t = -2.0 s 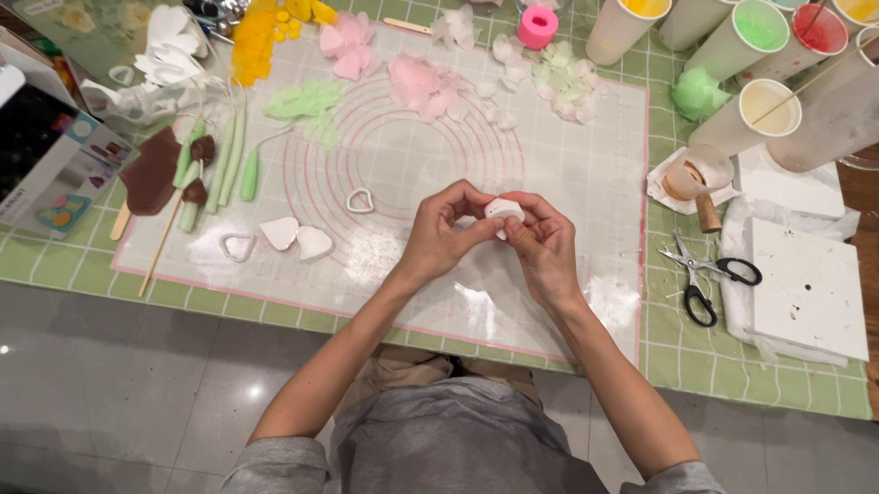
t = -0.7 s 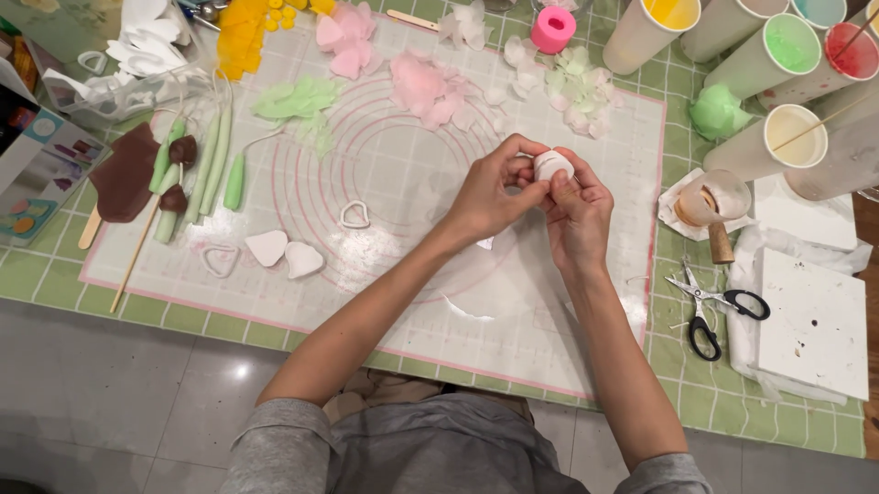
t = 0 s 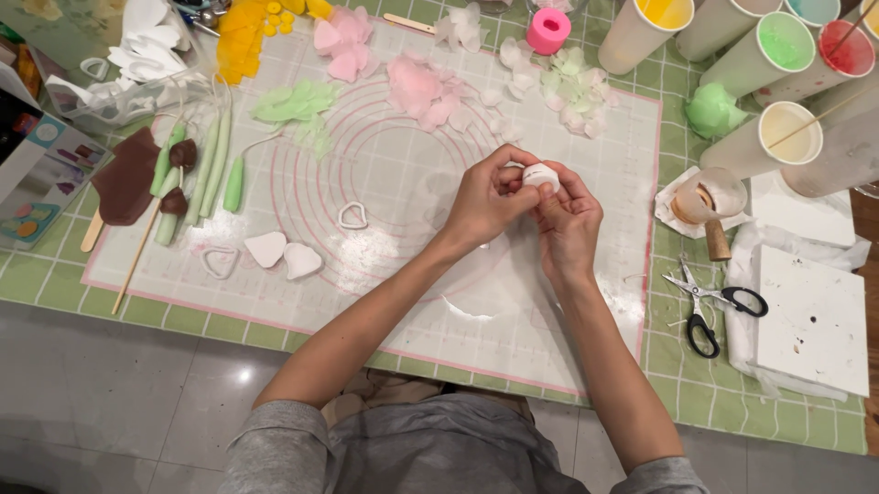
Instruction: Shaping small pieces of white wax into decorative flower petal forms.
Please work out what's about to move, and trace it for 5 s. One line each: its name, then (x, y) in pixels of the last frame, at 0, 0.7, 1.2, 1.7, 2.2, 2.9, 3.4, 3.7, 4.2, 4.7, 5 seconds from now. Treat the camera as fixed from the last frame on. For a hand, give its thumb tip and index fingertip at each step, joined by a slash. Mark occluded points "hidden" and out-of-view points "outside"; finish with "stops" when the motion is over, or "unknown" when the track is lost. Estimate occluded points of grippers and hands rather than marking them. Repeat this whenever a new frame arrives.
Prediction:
white petal mold, top half: (541, 178) (538, 181) (540, 178) (451, 154) (410, 165) stops
white petal mold, bottom half: (534, 173) (532, 191) (540, 186) (545, 175) (545, 177) (548, 218) (560, 217) (565, 214) (577, 187) (566, 146) (573, 200)
small white petal cutter: (352, 215) (352, 215) (352, 215) (352, 215) (352, 215) (352, 215) (352, 215) (352, 215) (355, 215) (358, 214) (489, 240)
left hand: (543, 189)/(537, 171) (532, 182)/(536, 169) (533, 203)/(546, 161) (464, 178)/(451, 147) (533, 187)/(533, 162) (517, 168)/(502, 177) (519, 176)/(504, 182) (520, 176)/(507, 182) (460, 156)/(450, 136) (366, 231)/(358, 202) (489, 260)/(494, 231)
right hand: (545, 182)/(543, 162) (540, 187)/(539, 167) (553, 178)/(542, 159) (567, 171)/(539, 153) (562, 178)/(542, 164) (518, 195)/(524, 184) (533, 188)/(537, 183) (532, 185)/(544, 179) (547, 164)/(553, 159) (554, 139)/(557, 134) (533, 199)/(531, 183)

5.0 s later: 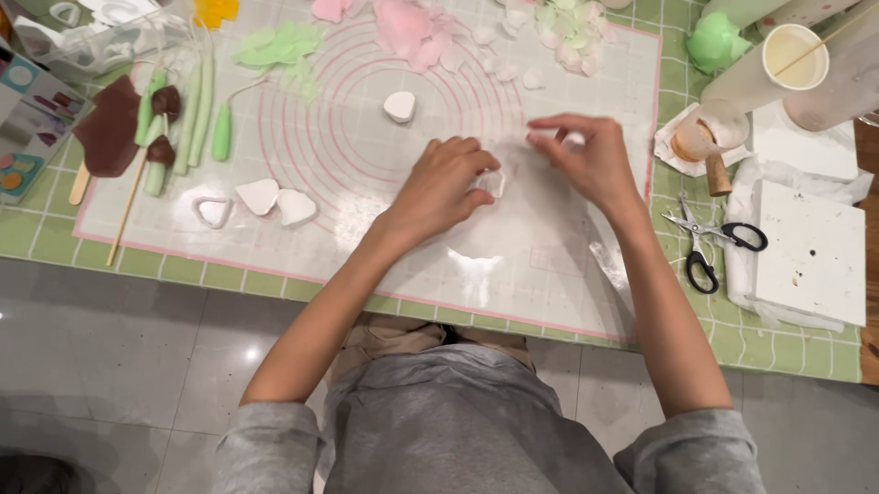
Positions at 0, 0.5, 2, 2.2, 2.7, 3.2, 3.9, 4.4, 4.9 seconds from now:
white petal mold, bottom half: (574, 139) (555, 182) (544, 174) (567, 174) (550, 188) (542, 183) (563, 181) (577, 176) (571, 175)
small white petal cutter: (489, 182) (509, 175) (504, 166) (504, 166) (509, 169) (516, 173) (516, 154) (530, 162) (522, 171)
left hand: (489, 203)/(494, 173) (498, 193)/(510, 162) (488, 173)/(501, 163) (501, 177)/(503, 145) (505, 189)/(512, 162) (485, 189)/(522, 165) (516, 162)/(521, 149) (527, 158)/(534, 155) (523, 171)/(527, 167)
right hand: (533, 140)/(531, 124) (518, 195)/(521, 168) (512, 185)/(513, 162) (524, 188)/(533, 135) (508, 211)/(518, 166) (504, 196)/(516, 175) (527, 169)/(525, 155) (534, 169)/(532, 147) (529, 177)/(528, 159)

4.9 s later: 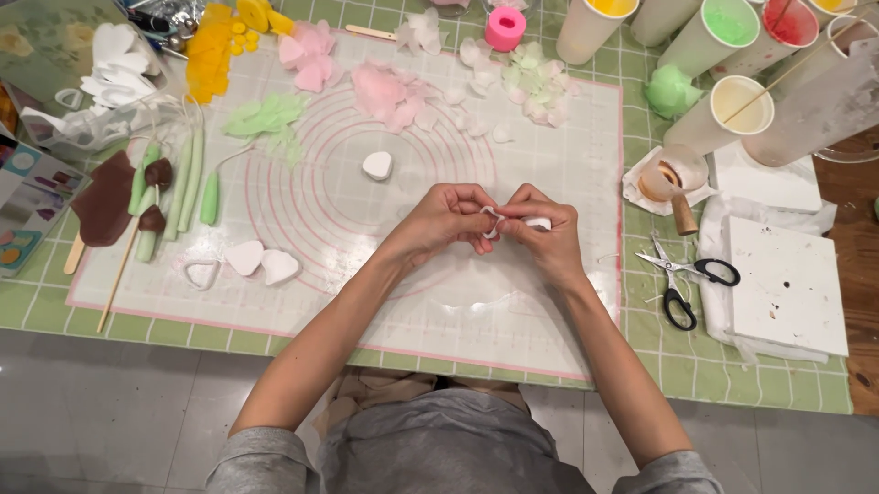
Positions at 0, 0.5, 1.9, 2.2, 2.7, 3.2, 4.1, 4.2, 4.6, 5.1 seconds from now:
white petal mold, top half: (376, 165) (376, 165) (376, 165) (376, 165) (376, 165) (376, 165) (376, 165) (376, 165) (413, 160) (466, 154)
white petal mold, bottom half: (537, 222) (541, 222) (533, 228) (521, 217) (514, 217) (517, 215) (496, 207) (495, 206) (495, 198) (502, 192)
small white petal cutter: (490, 222) (485, 205) hidden hidden (421, 194) stops
thin white wax petal: hidden hidden (481, 214) (504, 221) (510, 213) (514, 211) (494, 202) (493, 200) (495, 195) (502, 189)
left hand: (492, 221)/(496, 217) (482, 198)/(483, 195) (475, 203)/(476, 206) (497, 217)/(496, 215) (512, 215)/(504, 214) (517, 211)/(508, 196) (488, 200)/(484, 196) (488, 199)/(485, 191) (429, 161)/(419, 136) (465, 175)/(458, 107)
right hand: (499, 226)/(496, 210) (504, 220)/(502, 211) (497, 218)/(495, 208) (552, 178)/(502, 175) (541, 183)/(496, 174) (543, 188)/(514, 166) (497, 207)/(490, 182) (498, 206)/(492, 179) (513, 196)/(493, 183) (526, 191)/(500, 182)

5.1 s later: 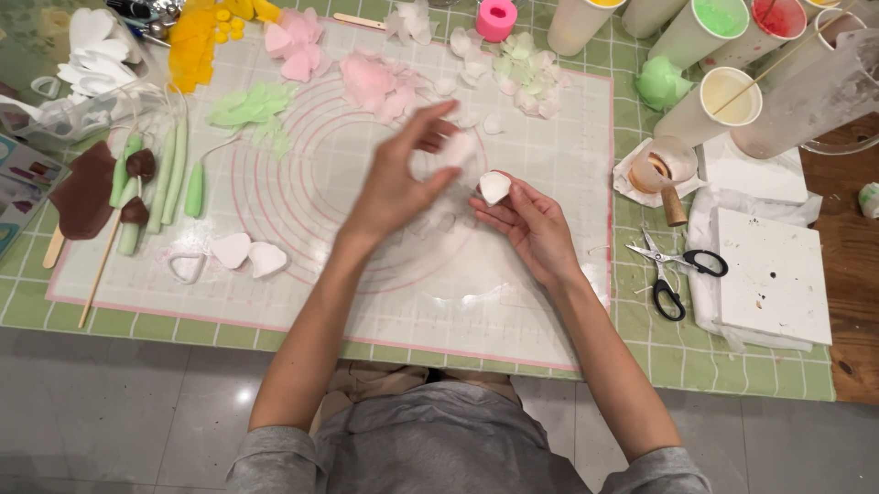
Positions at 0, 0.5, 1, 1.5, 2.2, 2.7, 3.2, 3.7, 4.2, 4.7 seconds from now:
white petal mold, top half: (457, 148) (496, 185) (501, 192) (497, 201) (495, 198) (493, 203) (503, 201) (490, 205) (484, 206) (495, 195)
white petal mold, bottom half: (494, 187) (495, 195) (496, 199) (492, 199) (492, 194) (492, 209) (496, 196) (488, 215) (485, 215) (494, 202)
left hand: (456, 170)/(450, 99) (490, 210)/(510, 143) (496, 214)/(511, 155) (496, 213)/(486, 202) (493, 204)/(482, 197) (499, 204)/(479, 203) (498, 216)/(487, 197) (490, 201)/(477, 202) (493, 203)/(477, 203) (494, 208)/(488, 193)
right hand: (519, 186)/(493, 176) (522, 184)/(491, 177) (503, 195)/(490, 181) (498, 209)/(493, 189) (503, 205)/(496, 185) (504, 209)/(493, 194) (513, 205)/(499, 188) (499, 212)/(490, 187) (494, 216)/(487, 190) (507, 201)/(494, 179)

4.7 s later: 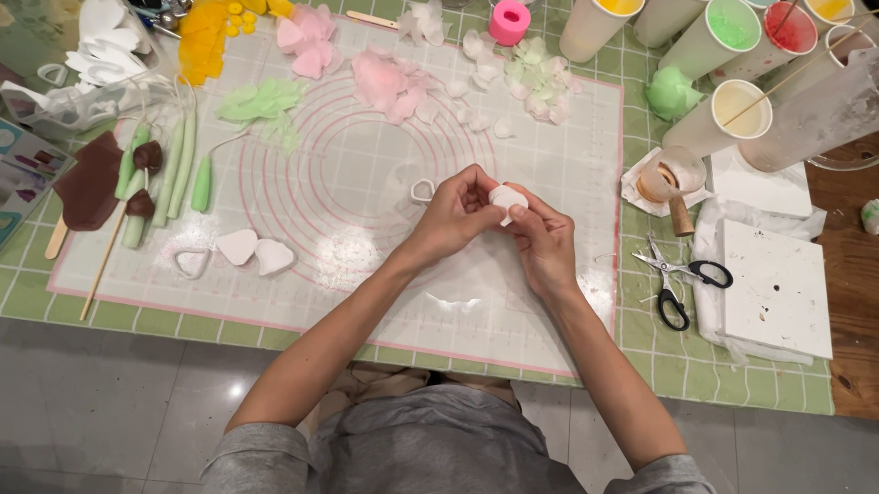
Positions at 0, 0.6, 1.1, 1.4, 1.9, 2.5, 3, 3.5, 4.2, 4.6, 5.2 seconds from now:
white petal mold, top half: (508, 200) (507, 192) (404, 165) (389, 159) stops
white petal mold, bottom half: (504, 207) (507, 200) (515, 198) (518, 200) (527, 210) (517, 226) (569, 208) (572, 200) (558, 196) (552, 192) (550, 194)
small white petal cutter: (422, 189) (422, 189) (422, 189) (422, 189) (422, 189) (422, 189) (422, 189) (468, 192) (522, 180) (524, 179) (532, 169)
thin white wax petal: hidden hidden (515, 196) (511, 194) (484, 174) (490, 198) (479, 117) hidden hidden hidden hidden
left hand: (504, 213)/(499, 197) (507, 215)/(505, 176) (414, 180)/(404, 143) (501, 193)/(500, 179) (477, 175)/(468, 184) (486, 194)/(475, 204) (480, 104)/(465, 105) (436, 203)/(465, 188) (509, 195)/(507, 170) (500, 192)/(504, 166) (519, 183)/(517, 169)
right hand: (517, 207)/(504, 185) (522, 204)/(508, 182) (526, 204)/(509, 179) (524, 205)/(510, 186) (515, 217)/(517, 199) (497, 218)/(498, 209) (551, 181)/(547, 172) (586, 168)/(575, 164) (528, 198)/(529, 176) (522, 197)/(522, 173) (515, 201)/(523, 172)

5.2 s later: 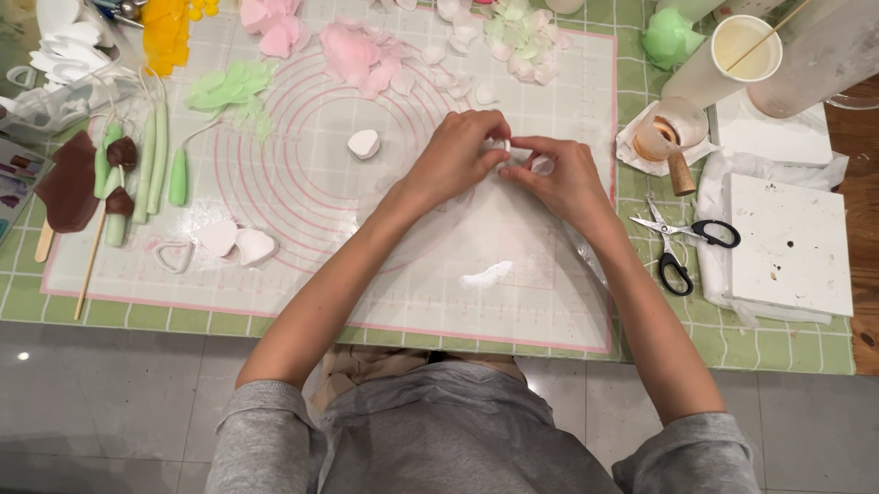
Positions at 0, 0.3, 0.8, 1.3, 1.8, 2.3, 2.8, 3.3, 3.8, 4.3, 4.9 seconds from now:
left hand: (507, 156)/(504, 140) (502, 164)/(503, 148) (486, 166)/(490, 145) (493, 154)/(490, 138) (491, 160)/(489, 145) (489, 157)/(489, 139) (503, 166)/(510, 138) (507, 166)/(510, 142) (503, 163)/(511, 142) (497, 167)/(513, 139) (501, 166)/(525, 131)

